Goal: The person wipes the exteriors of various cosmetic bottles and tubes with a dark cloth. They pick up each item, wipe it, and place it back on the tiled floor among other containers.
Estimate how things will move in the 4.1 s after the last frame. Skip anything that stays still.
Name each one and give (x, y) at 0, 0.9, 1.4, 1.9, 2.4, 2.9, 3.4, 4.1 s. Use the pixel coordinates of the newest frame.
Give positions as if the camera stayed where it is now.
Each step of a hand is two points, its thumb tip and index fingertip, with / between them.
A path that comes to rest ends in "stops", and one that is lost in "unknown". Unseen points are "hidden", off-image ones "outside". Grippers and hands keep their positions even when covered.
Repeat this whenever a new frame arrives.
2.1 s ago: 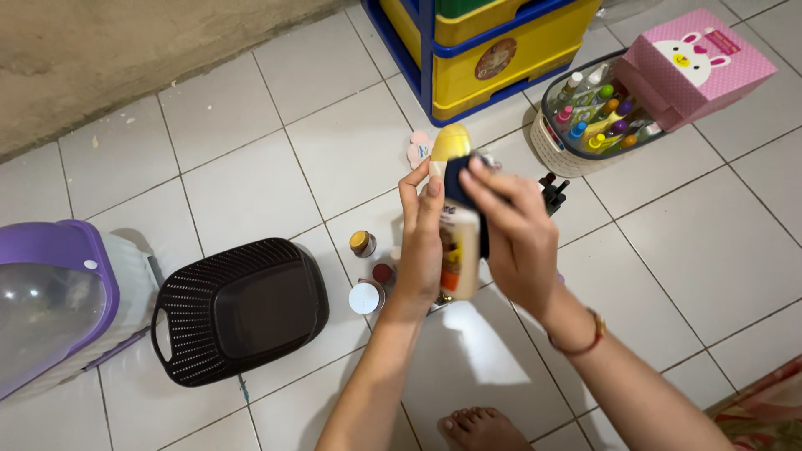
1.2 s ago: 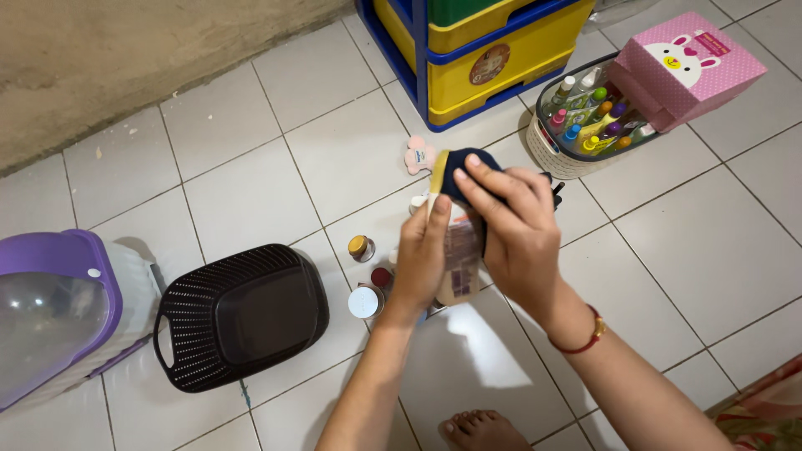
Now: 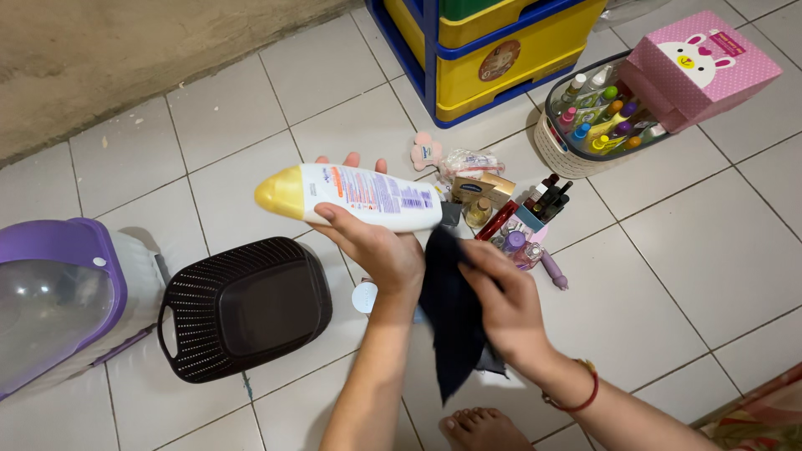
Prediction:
dark navy cloth: (451, 307) (461, 225) (460, 211) (522, 251) (552, 233) (553, 231) (570, 220) (478, 207)
white lotion bottle with yellow cap: (351, 198) (415, 218) (390, 190) (359, 174) (378, 201) (386, 213) stops
small white bottle with black cap: (423, 201) (423, 201) (423, 201) (423, 201) (423, 201) (423, 201) (434, 204) (450, 208)
left hand: (318, 215)/(309, 175) (361, 183)/(406, 142) (342, 185)/(388, 159) (364, 154)/(348, 150) (386, 205)/(374, 187) (390, 221)/(384, 202) (417, 191)/(419, 176) (467, 223)/(462, 197)
right hand: (466, 268)/(455, 242) (480, 249)/(458, 226) (482, 251)/(451, 233) (559, 220)/(538, 197) (594, 201)/(583, 182) (592, 203)/(579, 182) (611, 192)/(604, 176) (513, 234)/(489, 206)

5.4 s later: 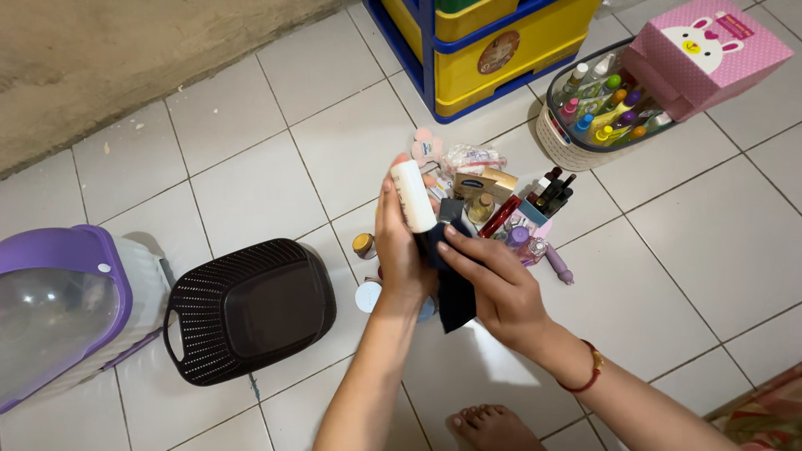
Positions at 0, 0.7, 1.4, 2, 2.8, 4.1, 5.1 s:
dark navy cloth: (451, 276) (453, 248) (487, 243) (474, 232) (456, 251) (600, 228) (637, 220)
small white bottle with black cap: (415, 200) (406, 202) (433, 199) (424, 191) (413, 203) hidden hidden
left hand: (385, 181)/(410, 154) (396, 185)/(417, 189) (409, 197)/(433, 168) (398, 189)/(412, 142) (382, 196)/(404, 170) (418, 221)/(420, 211) (455, 204)/(438, 161)
right hand: (466, 263)/(442, 240) (470, 273)/(446, 255) (515, 218)/(502, 190) (496, 221)/(474, 196) (470, 262)/(439, 253) (647, 187)/(641, 168) (680, 180)/(703, 142)

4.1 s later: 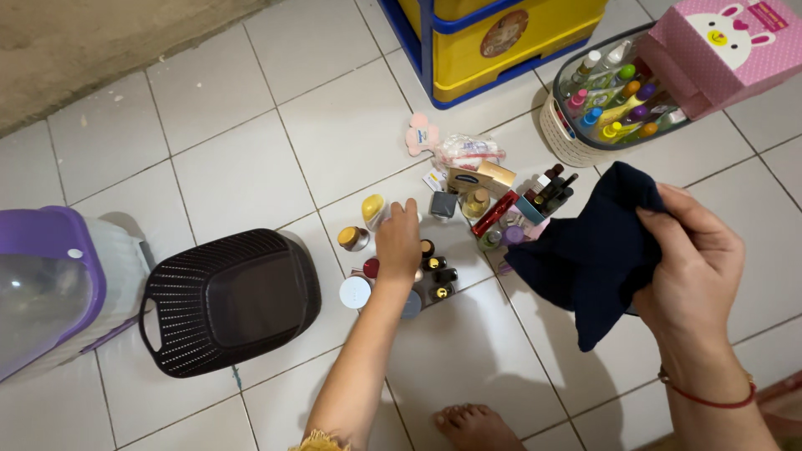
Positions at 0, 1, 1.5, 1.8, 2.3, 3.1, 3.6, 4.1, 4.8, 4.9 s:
dark navy cloth: (595, 251) (636, 246) (624, 231) (554, 249) (490, 227) (498, 198) (469, 257) (455, 287) (451, 317) (460, 320)
gold Vaseline tube: (469, 180) (469, 180) (432, 146) (476, 204) (478, 252) (473, 256) (465, 277) (395, 237) (333, 246) (362, 235)
left hand: (407, 223)/(410, 213) (447, 206)/(431, 160) (420, 155)/(407, 160) (447, 201)/(443, 204) (455, 238)/(451, 239) (422, 210)/(456, 198) (427, 237)/(449, 180) (348, 202)/(386, 149) (300, 244)/(288, 180) (341, 230)/(342, 174)
right hand: (649, 210)/(645, 189) (686, 207)/(716, 164) (663, 214)/(657, 194) (564, 258)/(556, 231) (488, 251)/(470, 217) (521, 230)/(497, 199) (497, 277)/(470, 252) (484, 312)/(447, 281) (477, 295)/(477, 263) (482, 288)/(478, 260)

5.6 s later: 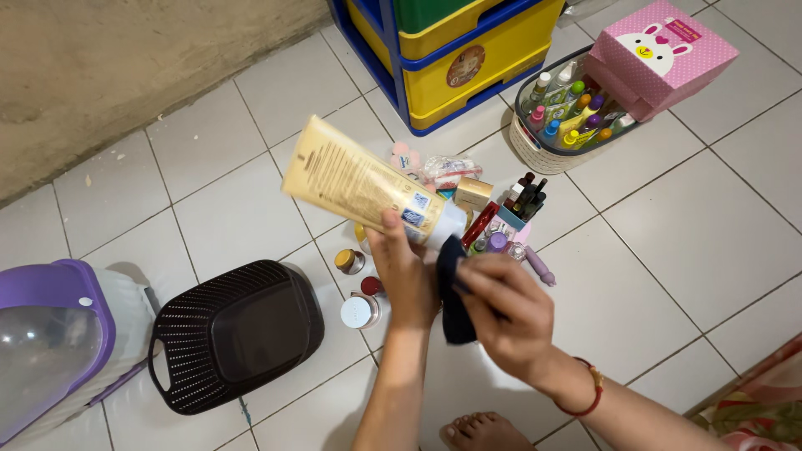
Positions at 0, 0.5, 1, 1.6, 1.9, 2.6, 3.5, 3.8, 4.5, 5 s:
dark navy cloth: (454, 291) (453, 248) (470, 257) (453, 316) (488, 261) (575, 204) (647, 201) (676, 195) (564, 207) (465, 225)
gold Vaseline tube: (370, 188) (421, 207) (408, 207) (350, 217) (303, 207) (332, 224) stops
cream and gold carton: (474, 193) (474, 193) (474, 193) (474, 193) (474, 193) (474, 193) (474, 193) (474, 193) (456, 176) (456, 210)
left hand: (381, 209)/(402, 168) (393, 229)/(407, 196) (391, 207)/(424, 172) (378, 223)/(328, 189) (316, 205)/(303, 200) (334, 222)/(326, 217) (420, 185)/(436, 156) (442, 188)/(459, 176) (456, 202)/(438, 173) (446, 242)/(430, 217)
right hand: (465, 284)/(463, 270) (464, 268)/(450, 254) (461, 301)/(439, 286) (458, 292)/(452, 275) (511, 239)/(500, 233) (648, 174)/(623, 166) (712, 171)/(682, 167) (740, 171)/(720, 167) (573, 199)/(572, 184) (477, 254)/(445, 226)

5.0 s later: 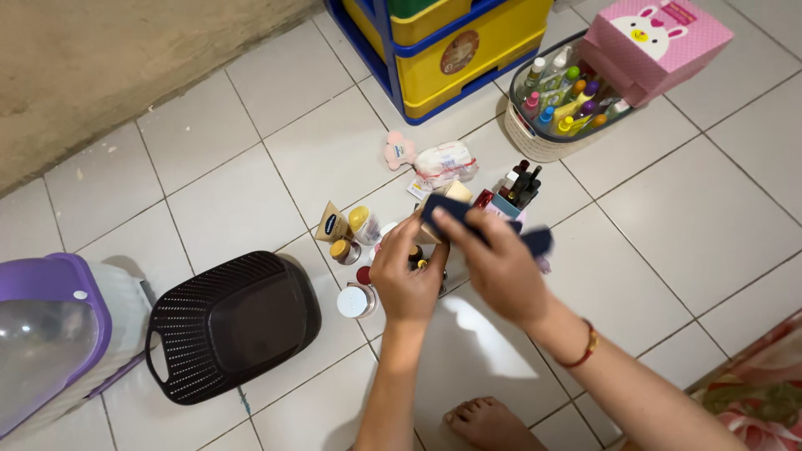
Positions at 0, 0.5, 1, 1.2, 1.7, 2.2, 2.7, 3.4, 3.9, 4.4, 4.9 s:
dark navy cloth: (457, 218) (510, 207) (470, 242) (500, 243) (486, 251) (476, 248) (455, 270) (508, 234) (522, 222) (492, 267) (599, 208)
cream and gold carton: (449, 203) (443, 195) (442, 193) (453, 213) (435, 227) (419, 201) (402, 199) (452, 201) (463, 212) (430, 196) (457, 243)
left hand: (439, 236)/(423, 211) (435, 212)/(416, 187) (426, 212)/(411, 192) (433, 218)/(429, 196) (393, 211)/(418, 201) (376, 214)/(386, 193) (378, 211)/(376, 205) (429, 230)/(421, 238) (430, 227)/(411, 198) (418, 214)/(392, 190) (448, 256)/(454, 238)
right hand: (470, 247)/(437, 219) (521, 192)/(524, 145) (488, 236)/(470, 203) (511, 207)/(493, 183) (485, 230)/(469, 203) (484, 232)/(481, 207) (473, 277)/(459, 246) (513, 223)/(529, 217) (533, 188)/(529, 174) (526, 230)/(519, 217) (639, 190)/(642, 170)

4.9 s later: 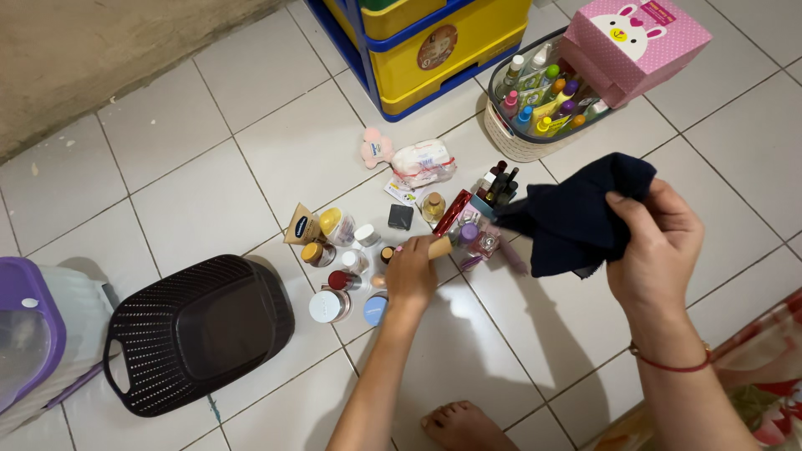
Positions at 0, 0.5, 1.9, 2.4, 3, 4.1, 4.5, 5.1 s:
dark navy cloth: (576, 215) (592, 214) (586, 210) (467, 211) (480, 276) (546, 252) (581, 234) (586, 231)
cream and gold carton: (435, 248) (433, 254) (414, 244) stops
small dark square box: (400, 217) (400, 217) (400, 201) (442, 209) (437, 196) (370, 175) (383, 203) (359, 209)
left hand: (428, 258)/(434, 240) (421, 255)/(435, 247) (398, 220)/(395, 192) (460, 230)/(444, 182) (450, 233)/(429, 179) (385, 189)/(384, 175) (376, 206)/(376, 199) (400, 230)/(400, 212)
right hand: (617, 198)/(620, 178) (633, 194)/(638, 175) (626, 190)/(622, 175) (488, 238)/(467, 205) (517, 243)/(499, 224) (571, 209)/(555, 196) (616, 193)/(602, 181) (628, 190)/(615, 173)

